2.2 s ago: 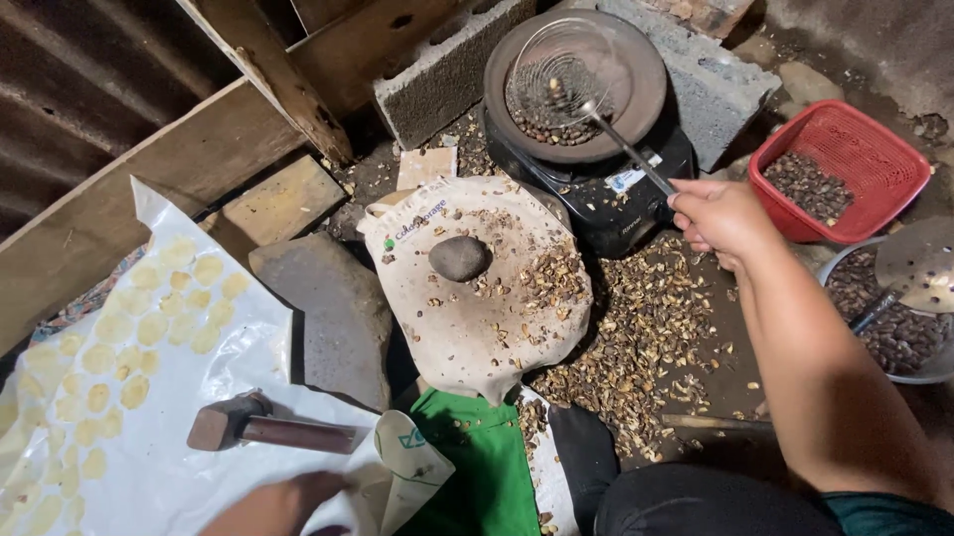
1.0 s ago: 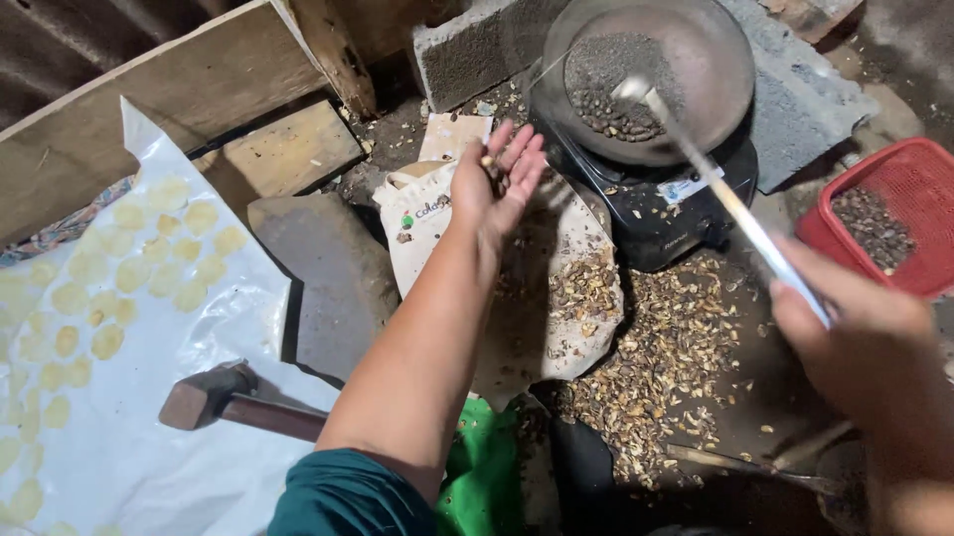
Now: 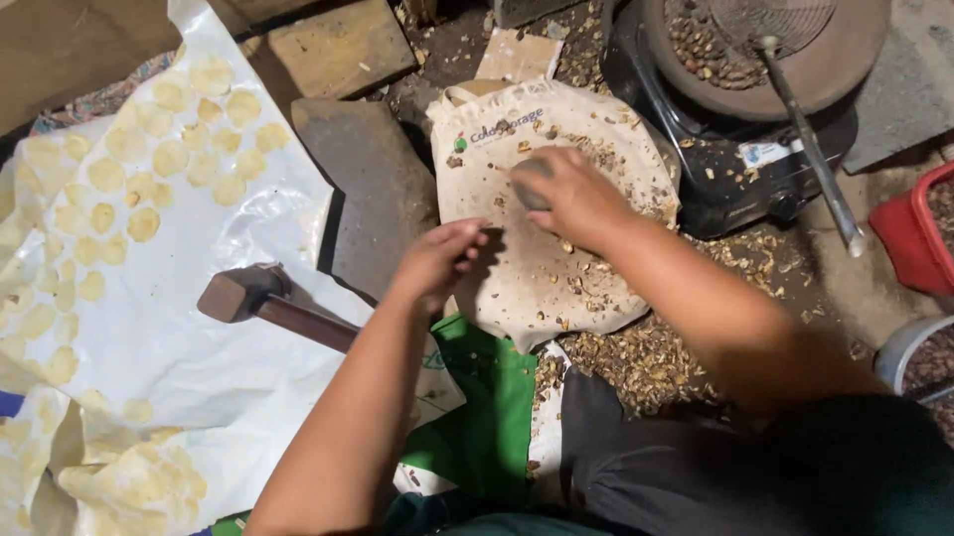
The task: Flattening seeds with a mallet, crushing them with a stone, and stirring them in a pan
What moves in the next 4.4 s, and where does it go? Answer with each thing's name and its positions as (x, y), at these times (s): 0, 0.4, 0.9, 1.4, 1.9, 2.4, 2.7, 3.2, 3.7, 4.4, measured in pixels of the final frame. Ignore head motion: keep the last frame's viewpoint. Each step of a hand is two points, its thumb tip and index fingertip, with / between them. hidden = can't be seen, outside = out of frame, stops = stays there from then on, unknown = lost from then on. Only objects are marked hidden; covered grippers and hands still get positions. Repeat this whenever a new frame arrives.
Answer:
round grey stone: (537, 182) (612, 199) (581, 194) (558, 186) (563, 201) (551, 159) (542, 183) (541, 183) (565, 200) (542, 197)
handful of roasted seeds: (508, 208) (544, 205) hidden hidden hidden hidden hidden hidden hidden hidden
left hand: (471, 229)/(476, 222) (549, 203)/(544, 196) (542, 202)/(541, 185) (534, 197)/(532, 178) (541, 202)/(532, 192) (524, 202)/(520, 188) (525, 208)/(520, 204) (518, 211)/(513, 187) (537, 211)/(527, 205) (519, 205)/(516, 195)
right hand: (530, 220)/(517, 173) (593, 213)/(607, 177) (578, 204)/(581, 171) (559, 201)/(561, 165) (558, 214)/(565, 180) (549, 178)/(551, 141) (544, 204)/(531, 171) (546, 195)/(540, 157) (563, 210)/(566, 179) (543, 210)/(542, 175)

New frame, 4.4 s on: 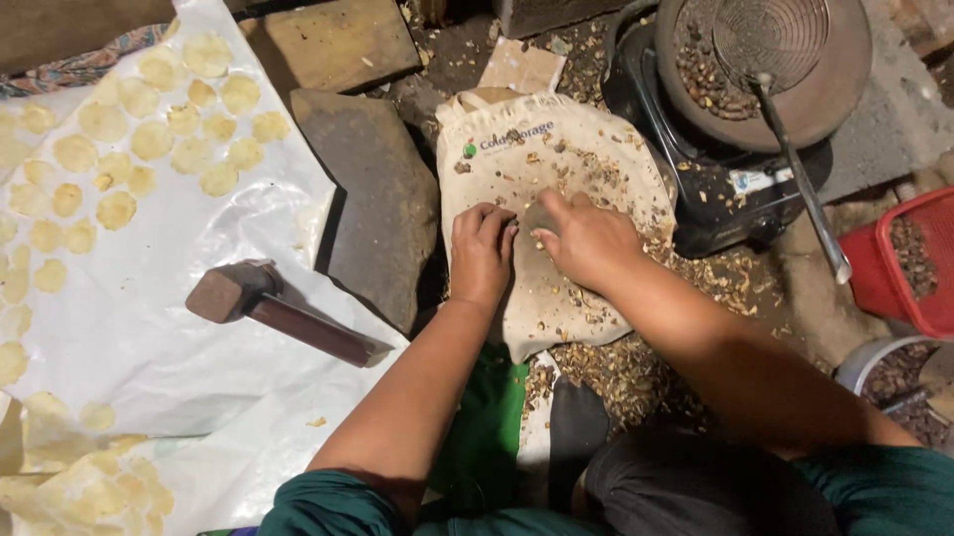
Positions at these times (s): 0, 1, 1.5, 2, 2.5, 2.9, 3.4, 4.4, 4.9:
round grey stone: (543, 219) (552, 227) (557, 215) (542, 213) (540, 212) (539, 228) (543, 221) (526, 238) (549, 246)
left hand: (516, 224)/(513, 214) (523, 236)/(516, 230) (509, 235)/(512, 219) (519, 242)/(510, 221) (510, 239)/(509, 229) (513, 243)/(508, 230) (522, 245)/(513, 231) (512, 258)/(497, 217) (519, 267)/(513, 224)
right hand: (543, 232)/(542, 196) (550, 242)/(551, 207) (551, 230)/(556, 192) (537, 239)/(538, 196) (540, 226)/(540, 194) (535, 241)/(534, 208) (541, 246)/(543, 208) (525, 253)/(518, 213) (547, 265)/(539, 225)

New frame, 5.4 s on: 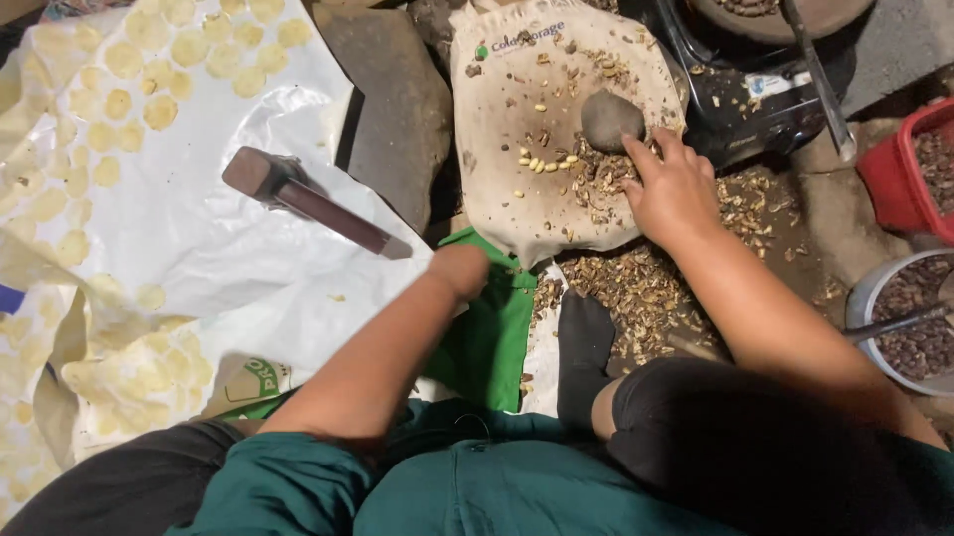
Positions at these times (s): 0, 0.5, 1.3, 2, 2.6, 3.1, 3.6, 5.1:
handful of roasted seeds: (546, 162) (546, 162) (546, 162) (546, 162) (546, 162) (546, 162) (521, 171) (477, 208)
left hand: (482, 273)/(475, 277) (504, 295)/(503, 291) (511, 290)/(506, 303) (520, 190)/(521, 182) (489, 163)/(501, 160) (470, 160)/(485, 163) (497, 183)/(503, 169) (494, 191)/(512, 190)
right hand: (624, 188)/(627, 144) (596, 207)/(589, 203) (563, 195)/(568, 187) (534, 141)/(531, 139) (568, 143)/(565, 128) (548, 192)/(552, 182) (543, 189)/(538, 181) (503, 212)/(484, 197)

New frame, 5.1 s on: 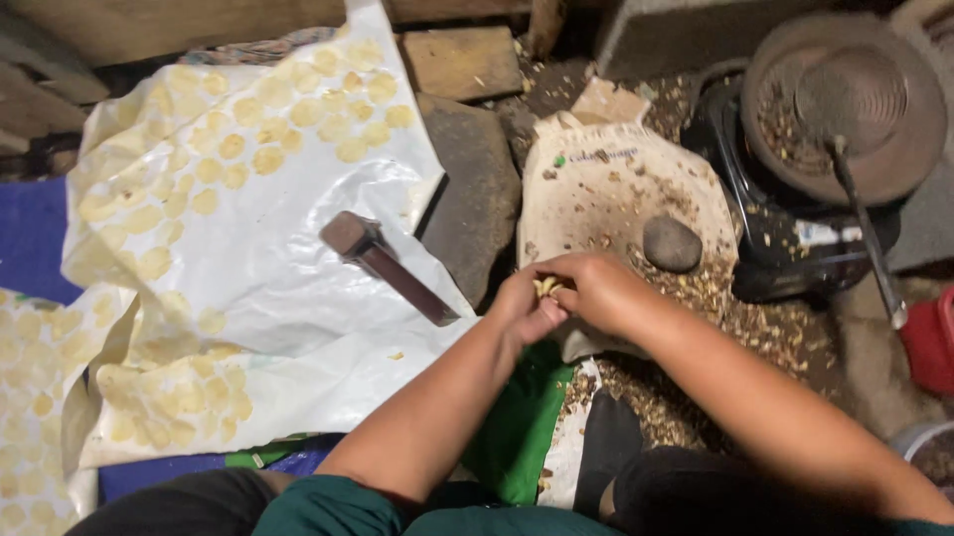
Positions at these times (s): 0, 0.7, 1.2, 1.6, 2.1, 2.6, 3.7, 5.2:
brown square-headed mallet: (374, 256) (351, 274) (265, 199) (258, 177) (237, 157) (272, 174) (216, 181) (237, 207)
handful of roasted seeds: (547, 287) (389, 227) (287, 189) hidden hidden hidden hidden hidden
left hand: (545, 266)/(562, 269) (245, 230)/(257, 221) (288, 191)/(281, 190) (265, 218)/(252, 209) (269, 202)/(263, 198) (252, 220)/(248, 215) (259, 223)/(251, 213) (221, 242)/(218, 236)
right hand: (564, 293)/(546, 275) (348, 288)/(380, 255) (271, 212)/(316, 210) (265, 193)/(299, 176) (237, 176)/(283, 166) (266, 183)/(305, 166) (228, 197)/(256, 172) (240, 204)/(269, 188)

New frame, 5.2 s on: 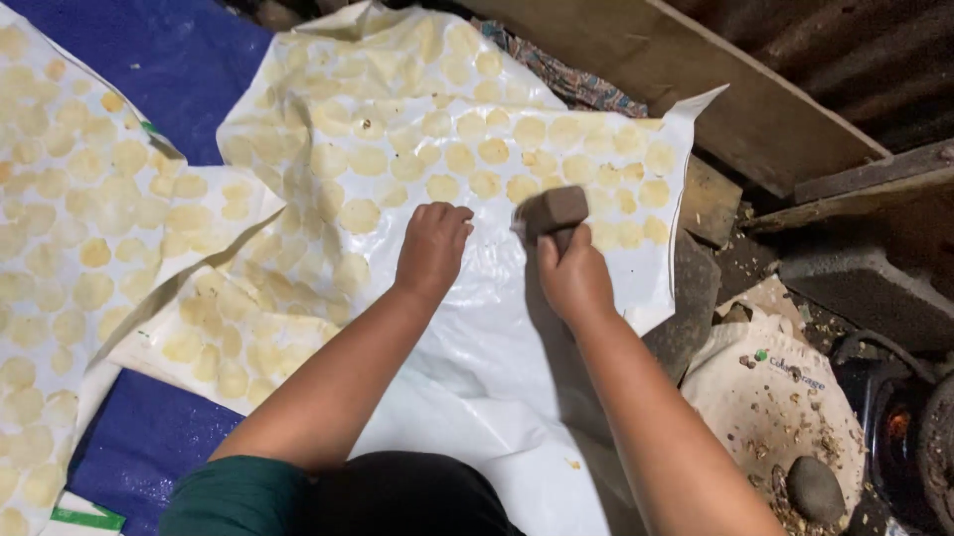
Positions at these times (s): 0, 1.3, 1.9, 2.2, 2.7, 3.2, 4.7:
brown square-headed mallet: (559, 231) (618, 150) (550, 185) (524, 193) (548, 152) (509, 174) (551, 286)
left hand: (467, 218)/(468, 211) (477, 212)/(488, 173) (454, 229)/(456, 217) (447, 230)/(457, 219) (455, 208)/(452, 168) (434, 221)/(438, 214) (435, 234)/(434, 227)
right hand: (554, 225)/(578, 226) (599, 163)/(600, 185) (525, 191)/(550, 201) (507, 199)/(534, 200) (528, 162)/(544, 180) (488, 199)/(517, 205) (546, 293)/(566, 284)

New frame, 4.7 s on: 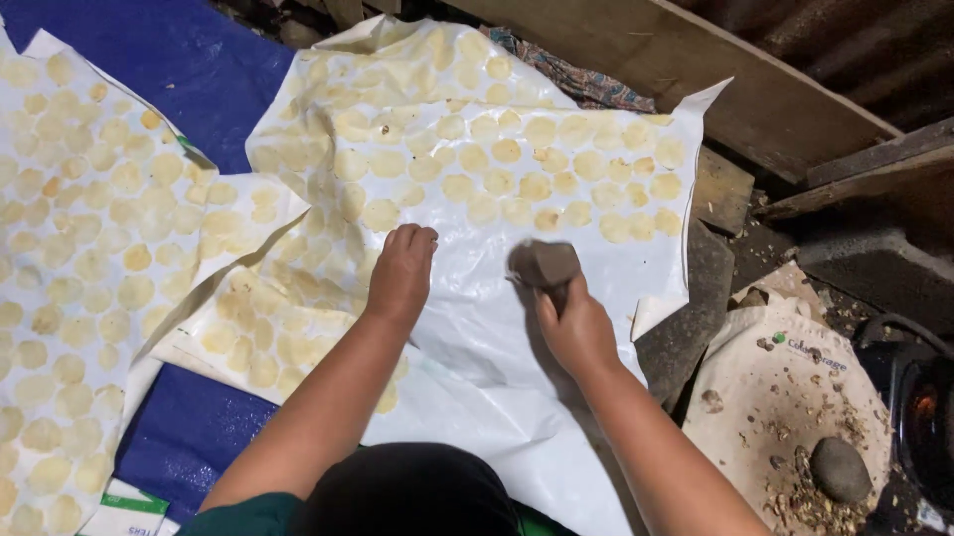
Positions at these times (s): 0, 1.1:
brown square-headed mallet: (552, 283) (912, 275)
left hand: (436, 239)/(435, 232) (689, 250)/(689, 245)
right hand: (546, 290)/(567, 280) (854, 269)/(840, 280)

